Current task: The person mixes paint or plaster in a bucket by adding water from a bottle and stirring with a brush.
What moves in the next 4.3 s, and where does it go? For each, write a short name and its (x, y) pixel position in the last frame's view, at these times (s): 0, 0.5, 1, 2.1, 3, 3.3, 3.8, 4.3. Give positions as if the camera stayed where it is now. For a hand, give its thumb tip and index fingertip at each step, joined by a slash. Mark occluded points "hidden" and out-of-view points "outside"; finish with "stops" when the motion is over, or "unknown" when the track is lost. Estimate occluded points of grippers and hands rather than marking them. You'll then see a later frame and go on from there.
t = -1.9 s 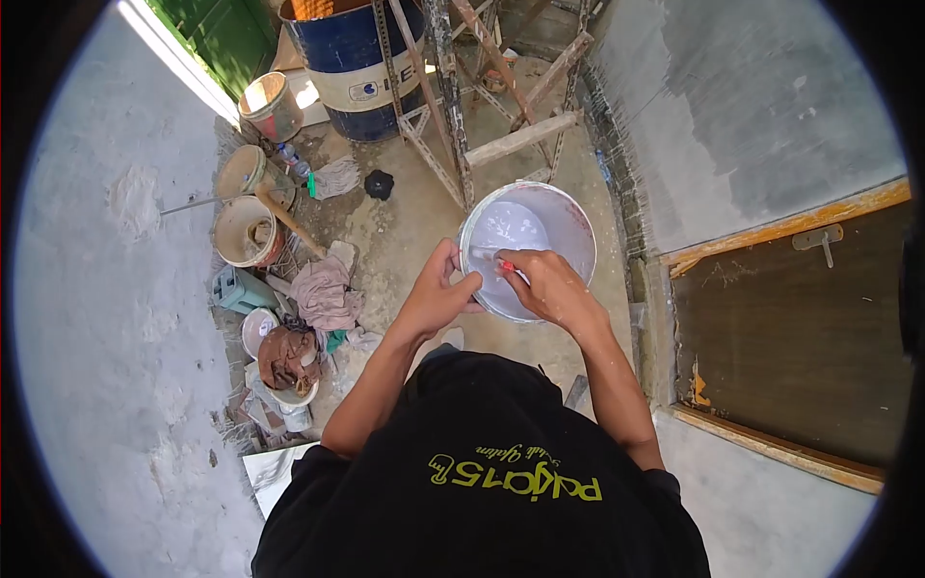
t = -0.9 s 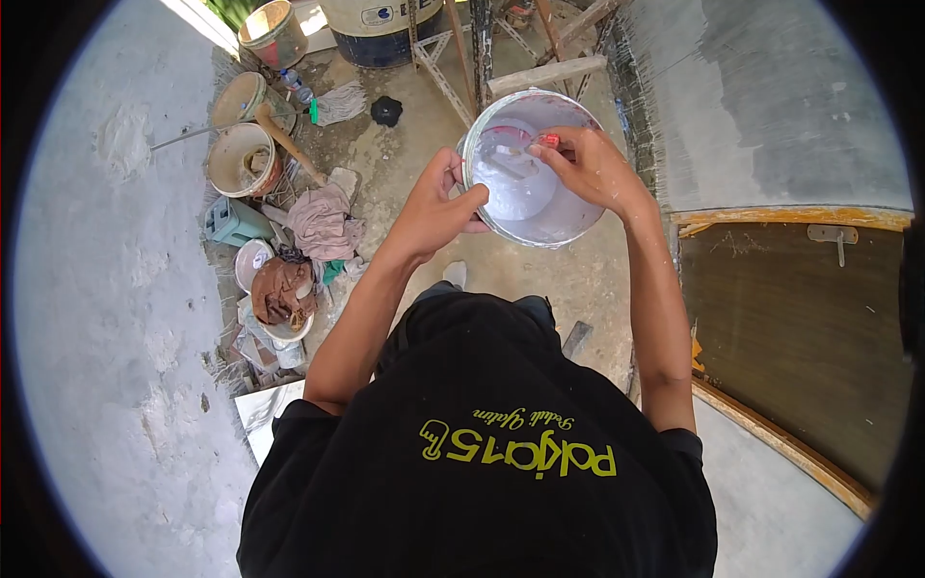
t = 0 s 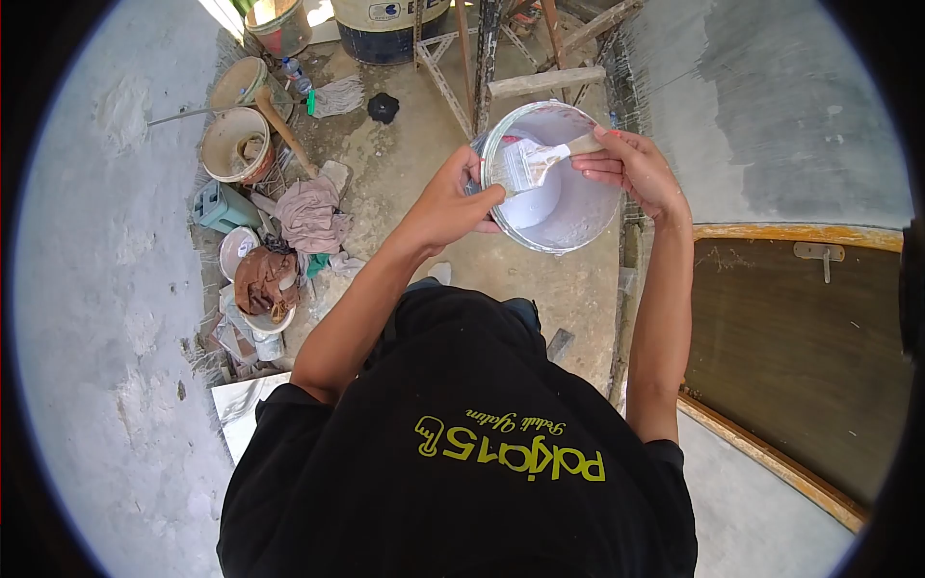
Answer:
white and blue paint bucket: (548, 176) (545, 176) (542, 174) (540, 176) (527, 173) (521, 168) (525, 176) (509, 175)
paintbrush with red-tipped handle: (546, 158) (542, 161) (516, 160) (503, 190) (500, 185) (492, 192) (538, 158) (501, 192)
left hand: (503, 193)/(482, 177) (499, 193)/(479, 177) (489, 191)/(476, 174) (487, 191)/(479, 173) (476, 197)/(467, 177) (470, 195)/(460, 175) (475, 200)/(467, 180) (460, 201)/(451, 181)
right hand: (597, 130)/(583, 141) (594, 137)/(577, 148) (530, 180)/(522, 162) (521, 202)/(513, 187) (513, 172)/(512, 178) (506, 182)/(509, 190) (544, 154)/(548, 155) (517, 191)/(519, 191)

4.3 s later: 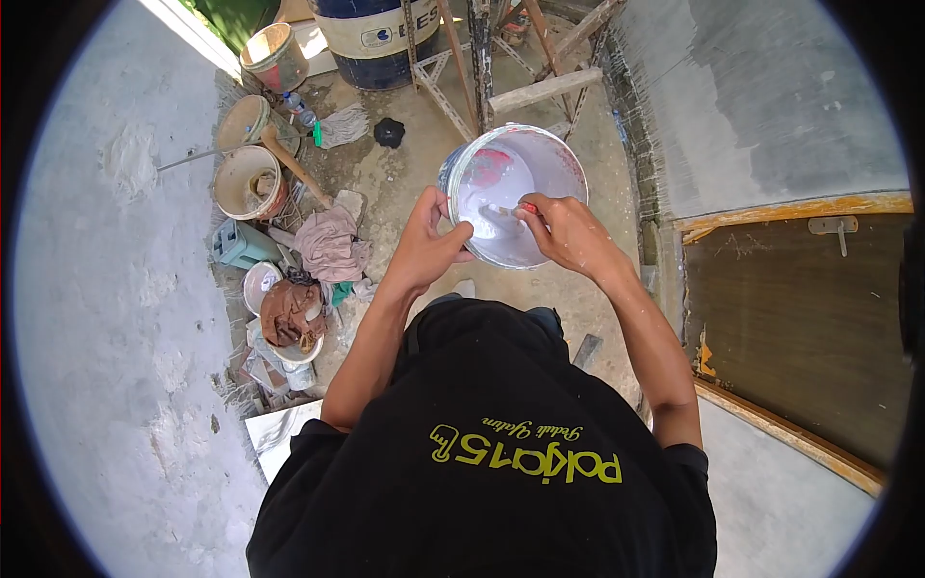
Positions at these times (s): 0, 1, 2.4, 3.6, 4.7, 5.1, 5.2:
white and blue paint bucket: (516, 195) (516, 202) (521, 206) (620, 268) (666, 397) (663, 417) (662, 420)
paintbrush with red-tipped handle: (510, 212) (509, 188) (558, 176) (634, 283) (668, 416) (658, 438) (656, 442)
right hand: (525, 210)/(528, 209) (533, 185)/(532, 180) (582, 191)/(581, 179) (658, 284)/(660, 281) (676, 418)/(676, 415) (669, 435)/(669, 432) (666, 440)/(666, 438)

